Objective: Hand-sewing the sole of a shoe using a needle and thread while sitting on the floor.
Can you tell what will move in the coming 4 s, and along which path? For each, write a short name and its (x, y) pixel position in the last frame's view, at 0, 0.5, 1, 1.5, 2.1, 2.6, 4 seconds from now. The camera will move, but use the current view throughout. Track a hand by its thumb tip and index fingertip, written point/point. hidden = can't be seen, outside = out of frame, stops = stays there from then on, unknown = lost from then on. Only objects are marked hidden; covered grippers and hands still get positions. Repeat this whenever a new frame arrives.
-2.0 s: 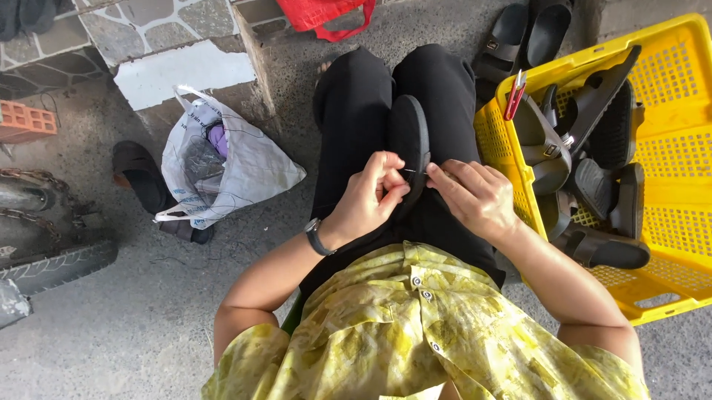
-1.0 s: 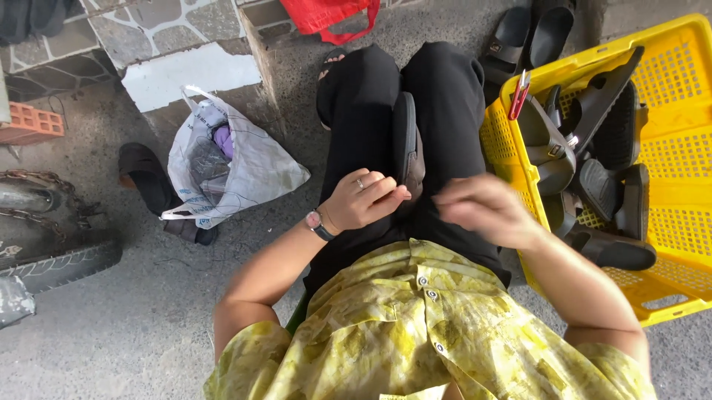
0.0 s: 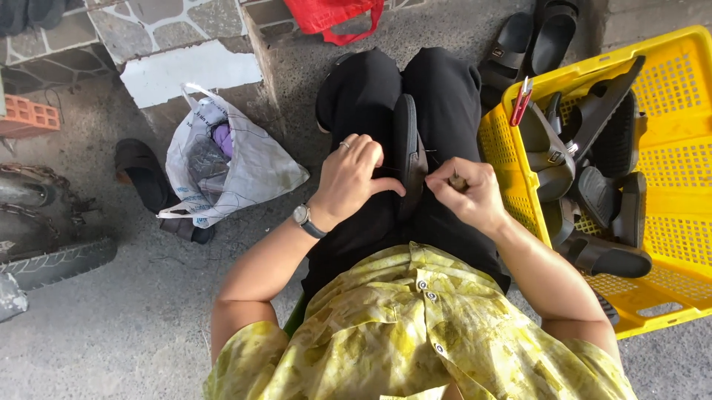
wooden-handled sewing awl: (456, 181) (446, 180) (445, 174) (422, 167) (430, 178) (451, 187) hidden
left hand: (405, 192)/(377, 166) (398, 179)/(394, 133) (406, 188)/(404, 140) (410, 188)/(406, 141) (414, 201)/(393, 199) (407, 191)/(394, 170) (415, 202)/(409, 176)
right hand: (434, 187)/(432, 186) (435, 184)/(432, 153) (446, 180)/(416, 163) (447, 183)/(418, 160) (432, 186)/(430, 165) (438, 190)/(424, 173) (503, 213)/(494, 188)

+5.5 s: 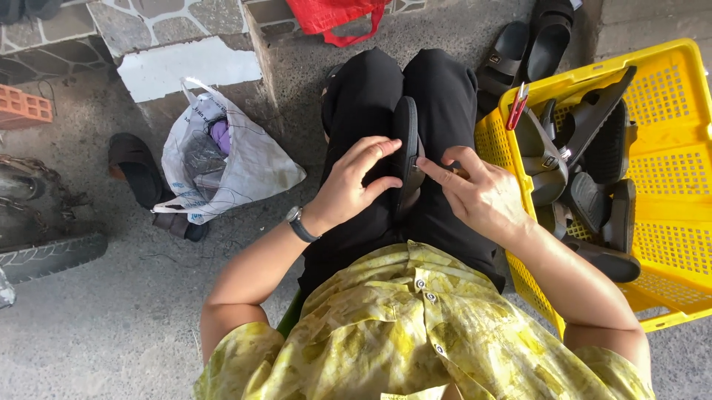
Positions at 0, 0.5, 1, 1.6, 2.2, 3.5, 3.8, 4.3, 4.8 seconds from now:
wooden-handled sewing awl: (447, 170) (432, 164) (429, 174) (424, 172) (435, 181) (438, 176) (448, 167) (448, 167) hidden
thin black thread: hidden hidden hidden hidden (431, 187) (382, 160) (385, 159) hidden hidden
left hand: (404, 182)/(401, 142) (412, 177)/(408, 141) (409, 189)/(391, 178) (411, 176)/(406, 160) (409, 187)/(418, 190) (387, 177)/(367, 161) (378, 148)/(372, 112) (408, 180)/(404, 143) (422, 182)/(415, 148)
right hand: (449, 176)/(421, 161) (449, 175)/(425, 159) (433, 182)/(430, 166) (461, 188)/(437, 168) (446, 192)/(433, 185) (425, 180)/(423, 162) (452, 171)/(425, 156) (453, 174)/(422, 158) (456, 175)/(420, 151)

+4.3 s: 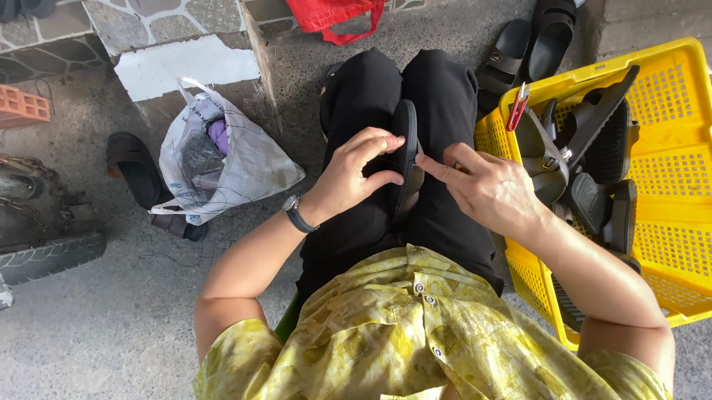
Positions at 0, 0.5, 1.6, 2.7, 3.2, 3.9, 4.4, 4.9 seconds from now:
black sandal with brown strap: (406, 157) (410, 159) (406, 155) (408, 159) (397, 175) (414, 166) (424, 168) (399, 169)
wooden-handled sewing awl: (447, 167) hidden hidden (424, 169) (432, 182) (441, 198) (459, 196) (461, 186)
left hand: (407, 180)/(402, 142) (420, 182)/(414, 147) (412, 182)/(406, 131) (398, 178)/(389, 159) (387, 188)/(407, 172) (397, 206)/(394, 202) (409, 199)/(411, 196) (386, 188)/(372, 153)
right hand: (452, 174)/(421, 158) (454, 175)/(418, 150) (444, 175)/(419, 156) (427, 184)/(428, 168) (464, 215)/(437, 186) (419, 209)/(432, 188) (438, 201)/(434, 199) (438, 189)/(433, 188)

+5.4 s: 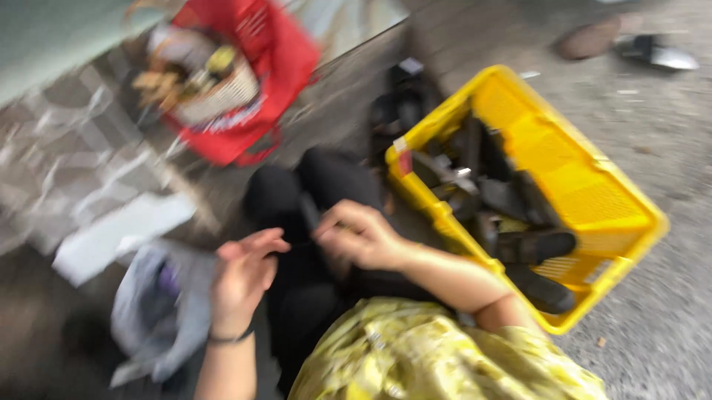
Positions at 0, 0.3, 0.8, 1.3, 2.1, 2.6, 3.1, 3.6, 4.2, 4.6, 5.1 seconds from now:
black sandal with brown strap: (320, 231) (308, 236) (303, 235) (303, 238) (304, 242) (306, 235) (295, 231) (294, 232) (303, 240) (303, 233) (301, 234)
wooden-handled sewing awl: (347, 226) (348, 217) (331, 225) (339, 226) (320, 239) (318, 237) (343, 249) (345, 245) (349, 239) (362, 221) (324, 233)
thin black thread: hidden hidden (281, 241) hidden hidden (311, 239) (314, 241) (317, 242) (331, 247) (355, 212) (269, 235)
left hand: (242, 246)/(274, 235) (317, 254)/(298, 243) (243, 230)/(231, 236) (320, 254)/(301, 225) (320, 254)/(302, 237) (315, 249)/(301, 235) (314, 246)/(319, 232) (311, 250)/(304, 243) (283, 253)/(296, 265) (306, 253)/(292, 241) (237, 224)/(239, 234)
right hand: (328, 235)/(323, 234) (332, 224)/(325, 221) (342, 227)/(331, 219) (342, 231)/(317, 229) (331, 240)/(312, 230) (330, 239)/(318, 231) (368, 237)/(338, 234) (370, 224)/(355, 207) (335, 251)/(329, 253) (349, 233)/(340, 233) (338, 232)/(317, 226)

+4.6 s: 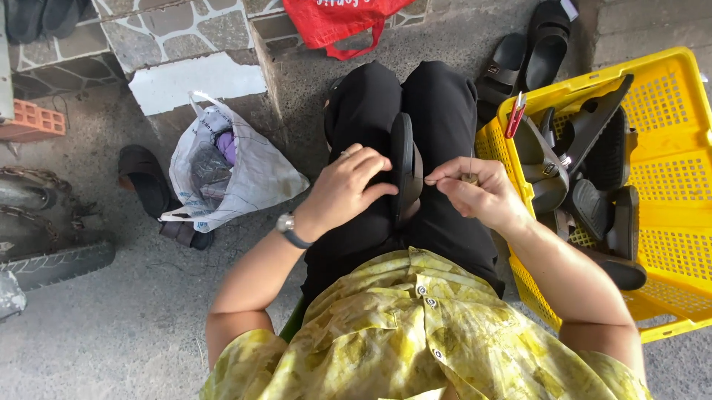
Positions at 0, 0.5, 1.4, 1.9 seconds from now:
wooden-handled sewing awl: (467, 179) (428, 176) (441, 188) (444, 189)
thin black thread: (467, 167) (364, 155) hidden hidden
left hand: (397, 188)/(388, 170) (336, 129)/(334, 141) (412, 202)/(409, 122) (408, 206)/(410, 129)
right hand: (446, 185)/(436, 182) (444, 181)/(424, 165) (448, 196)/(417, 177) (449, 199)/(421, 178)

